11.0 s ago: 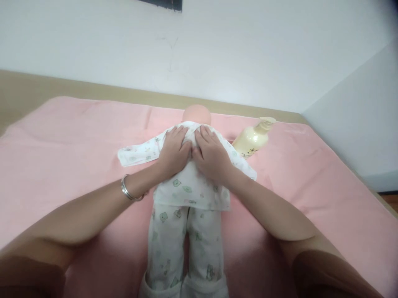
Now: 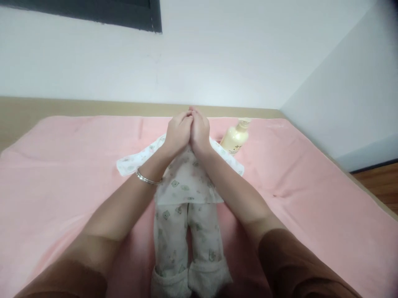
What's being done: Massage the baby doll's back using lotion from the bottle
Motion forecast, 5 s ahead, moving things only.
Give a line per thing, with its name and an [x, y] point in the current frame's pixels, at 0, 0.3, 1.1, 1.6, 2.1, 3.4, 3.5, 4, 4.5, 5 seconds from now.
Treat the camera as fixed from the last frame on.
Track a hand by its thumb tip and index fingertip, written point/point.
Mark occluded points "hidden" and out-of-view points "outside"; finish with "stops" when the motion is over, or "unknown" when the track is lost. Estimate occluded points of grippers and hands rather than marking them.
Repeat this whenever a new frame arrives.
left hand: [190, 119]/[199, 121] [187, 124]/[197, 124] [187, 130]/[194, 125] [181, 144]/[183, 135] [178, 145]/[181, 136] [173, 143]/[180, 136] [173, 142]/[180, 135] [173, 143]/[179, 136] [174, 142]/[179, 136] [179, 148]/[182, 135]
right hand: [192, 114]/[187, 107] [193, 118]/[185, 114] [192, 129]/[183, 123] [185, 143]/[176, 135] [191, 143]/[182, 136] [182, 155]/[172, 150] [181, 154]/[172, 150] [182, 162]/[180, 146] [187, 149]/[185, 137] [186, 148]/[187, 132]

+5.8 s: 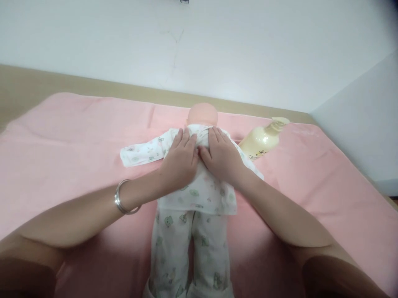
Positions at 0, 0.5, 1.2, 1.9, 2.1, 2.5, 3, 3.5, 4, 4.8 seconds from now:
left hand: [196, 149]/[196, 135] [197, 144]/[195, 133] [195, 141]/[195, 129] [197, 152]/[201, 137] [194, 144]/[195, 129] [195, 150]/[199, 139] [194, 139]/[195, 132] [196, 143]/[198, 133] [199, 148]/[198, 136] [194, 139]/[198, 131]
right hand: [202, 146]/[210, 129] [203, 144]/[206, 131] [202, 144]/[207, 130] [203, 143]/[207, 133] [200, 154]/[207, 140] [203, 146]/[210, 131] [200, 153]/[205, 142] [203, 144]/[209, 134] [206, 140]/[208, 131] [203, 147]/[198, 130]

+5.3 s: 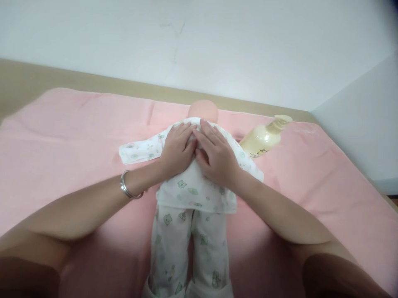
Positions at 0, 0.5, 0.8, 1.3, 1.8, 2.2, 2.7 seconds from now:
right hand: [202, 149]/[191, 131] [207, 146]/[200, 117] [201, 147]/[196, 127] [314, 88]/[341, 48] [268, 107]/[270, 119] [239, 107]/[230, 116] [241, 110]/[229, 116]

